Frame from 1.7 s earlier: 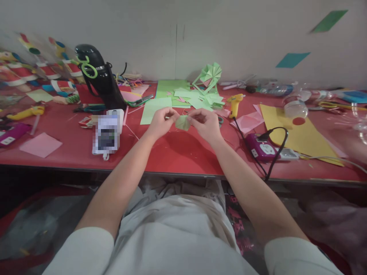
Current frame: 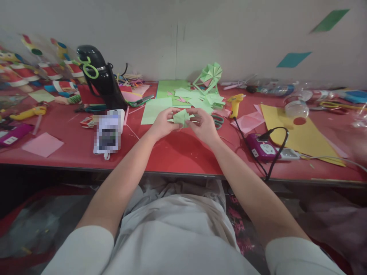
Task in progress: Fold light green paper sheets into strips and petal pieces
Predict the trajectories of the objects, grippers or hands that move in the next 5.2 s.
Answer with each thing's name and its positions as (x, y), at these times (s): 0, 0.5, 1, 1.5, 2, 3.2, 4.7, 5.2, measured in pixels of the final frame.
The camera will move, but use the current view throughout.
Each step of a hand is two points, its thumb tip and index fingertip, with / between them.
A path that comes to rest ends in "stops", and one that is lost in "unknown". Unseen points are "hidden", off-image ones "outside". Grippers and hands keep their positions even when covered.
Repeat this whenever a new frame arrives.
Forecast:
left hand: (183, 126)/(182, 114) (181, 125)/(184, 112) (182, 124)/(185, 113) (181, 124)/(187, 111) (185, 115)/(184, 116) (180, 116)/(178, 117) (179, 121)/(178, 125) (184, 119)/(182, 120)
right hand: (184, 120)/(186, 114) (187, 119)/(190, 115) (186, 119)/(191, 116) (186, 119)/(189, 119) (185, 119)/(188, 119) (186, 119)/(188, 121) (184, 121)/(185, 123) (186, 118)/(188, 119)

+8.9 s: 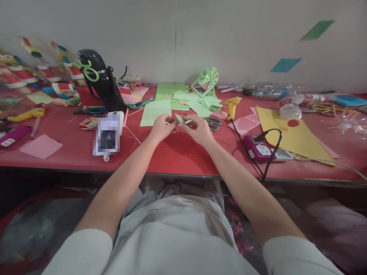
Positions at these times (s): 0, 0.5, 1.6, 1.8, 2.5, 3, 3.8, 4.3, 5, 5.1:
small folded light green paper piece: (181, 121) (182, 119) (203, 111) hidden hidden hidden hidden hidden hidden hidden
light green paper sheet: (155, 112) (155, 112) (169, 110) (190, 119) (182, 128) (177, 130) (183, 113) (184, 125) stops
left hand: (182, 121)/(175, 123) (179, 121)/(178, 123) (170, 114)/(169, 116) (186, 129)/(185, 128) (173, 120)/(172, 113) (173, 120)/(169, 112) (171, 106)/(170, 106) (176, 117)/(170, 112) (171, 115)/(167, 110) (171, 115)/(167, 110)
right hand: (179, 125)/(181, 121) (183, 122)/(182, 126) (186, 116)/(185, 117) (192, 113)/(189, 115) (190, 122)/(186, 116) (173, 150)/(170, 123) (188, 120)/(188, 115) (186, 121)/(188, 119) stops

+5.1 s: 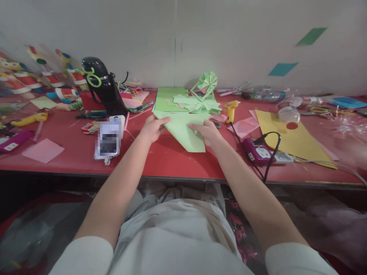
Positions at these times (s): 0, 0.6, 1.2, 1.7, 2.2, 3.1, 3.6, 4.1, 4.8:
light green paper sheet: (185, 130) (186, 136) (185, 154) (185, 158) (187, 159) (192, 162) (194, 164) (192, 160) (193, 161)
left hand: (171, 118)/(167, 114) (168, 124)/(157, 112) (154, 132)/(147, 127) (149, 132)/(144, 130) (148, 133)/(143, 131) (150, 133)/(143, 131) (147, 133)/(140, 136) (149, 131)/(145, 131) (156, 137)/(147, 132)
right hand: (188, 125)/(189, 123) (197, 128)/(194, 128) (194, 142)/(195, 137) (194, 144)/(195, 140) (196, 146)/(196, 145) (202, 146)/(202, 144) stops

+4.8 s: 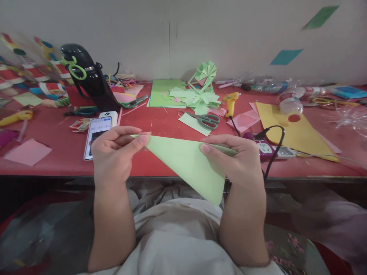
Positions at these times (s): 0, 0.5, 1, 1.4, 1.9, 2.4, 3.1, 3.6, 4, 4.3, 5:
light green paper sheet: (191, 160) (191, 160) (190, 161) (187, 151) (180, 143) (178, 141) (187, 175) (184, 173) (186, 176) (185, 177) (191, 157)
left hand: (148, 135)/(138, 130) (146, 135)/(138, 131) (142, 126)/(139, 118) (166, 132)/(160, 131) (158, 109)/(152, 115) (154, 109)/(153, 114) (198, 133)/(196, 136) (195, 133)/(189, 135) (192, 131)/(189, 134) (189, 132)/(185, 137) (190, 137)/(185, 141)
right hand: (201, 145)/(202, 143) (201, 146)/(202, 144) (201, 144)/(203, 142) (200, 136)/(201, 133) (198, 130)/(198, 128) (194, 135)/(196, 132) (193, 126)/(189, 122) (188, 126)/(191, 133) (188, 113)/(192, 128) (211, 99)/(202, 113) (207, 104)/(206, 116)

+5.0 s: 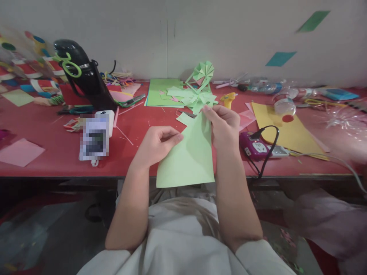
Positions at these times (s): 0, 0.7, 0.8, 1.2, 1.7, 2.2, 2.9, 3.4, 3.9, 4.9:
light green paper sheet: (189, 157) (192, 120) (193, 115) (171, 124) (174, 121) (178, 122) (184, 158) (184, 159) (180, 153) (196, 116)
left hand: (188, 137)/(183, 141) (164, 130)/(164, 130) (163, 128)/(163, 126) (155, 111)/(148, 107) (167, 120)/(157, 107) (158, 118)/(160, 116) (178, 143)/(176, 150) (179, 144)/(176, 151) (174, 139)/(172, 146) (167, 117)/(165, 119)
right hand: (205, 104)/(204, 116) (226, 81)/(221, 91) (238, 77)/(228, 93) (208, 130)/(201, 148) (188, 129)/(187, 133) (191, 130)/(192, 137) (197, 127)/(195, 112) (186, 141)/(185, 145) (185, 128)/(182, 126) (212, 98)/(210, 100)

